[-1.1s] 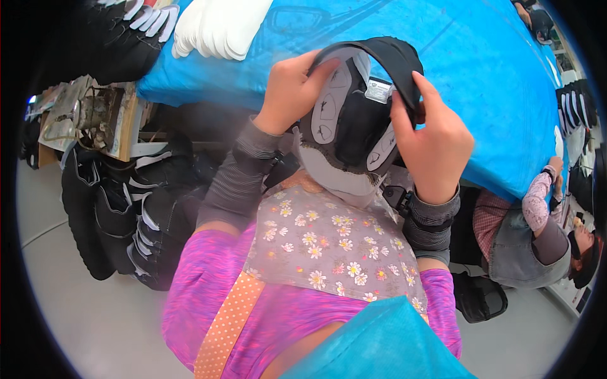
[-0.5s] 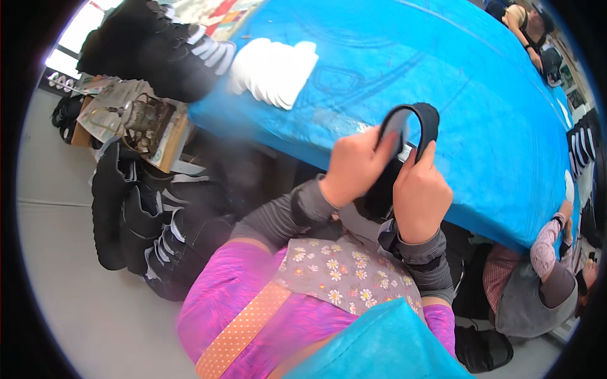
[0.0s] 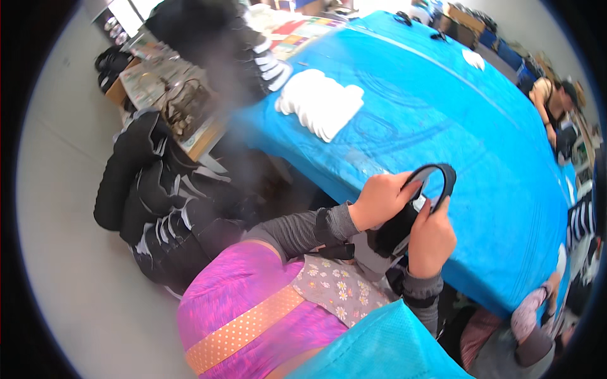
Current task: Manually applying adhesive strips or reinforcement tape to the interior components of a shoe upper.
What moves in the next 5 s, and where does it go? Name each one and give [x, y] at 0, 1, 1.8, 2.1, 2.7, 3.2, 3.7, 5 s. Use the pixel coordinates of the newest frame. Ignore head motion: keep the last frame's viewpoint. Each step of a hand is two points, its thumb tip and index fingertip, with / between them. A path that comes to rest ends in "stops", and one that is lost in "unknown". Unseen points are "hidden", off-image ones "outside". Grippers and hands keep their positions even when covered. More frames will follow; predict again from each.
black shoe upper with grey lining: [413, 207] outside outside outside outside outside stops
black shoe upper with pale grey edge: hidden hidden hidden hidden hidden hidden outside [513, 148]
left hand: [418, 184]/[415, 181] outside [204, 12]/[193, 5] outside outside outside [176, 16]/[190, 16] [426, 136]/[427, 136]
right hand: [427, 204]/[448, 197] outside outside outside outside outside [407, 116]/[406, 101] [497, 180]/[494, 180]

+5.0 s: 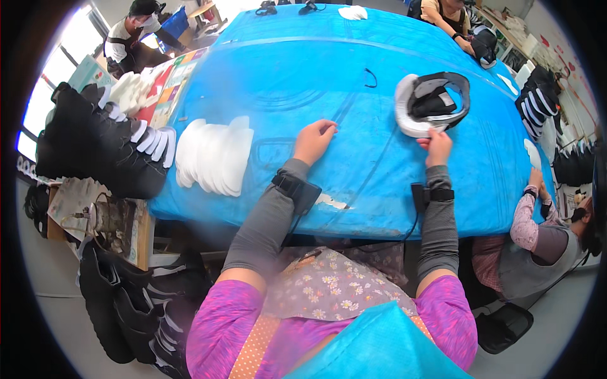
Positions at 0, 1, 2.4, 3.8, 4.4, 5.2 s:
black shoe upper with pale grey edge: [432, 102] [503, 137] stops
thin black tape strip: [374, 79] [370, 77] [381, 118] [417, 129] [430, 92] [373, 43]
left hand: [333, 128]/[334, 126] [333, 130]/[335, 128] [334, 130]/[335, 127] [333, 130]/[334, 128] [366, 103]/[373, 88] [324, 64]/[324, 67]
right hand: [429, 126]/[427, 128] [370, 85]/[371, 83] [424, 101]/[415, 96] [465, 119]/[453, 108] [444, 88]/[430, 77] [453, 78]/[448, 68]

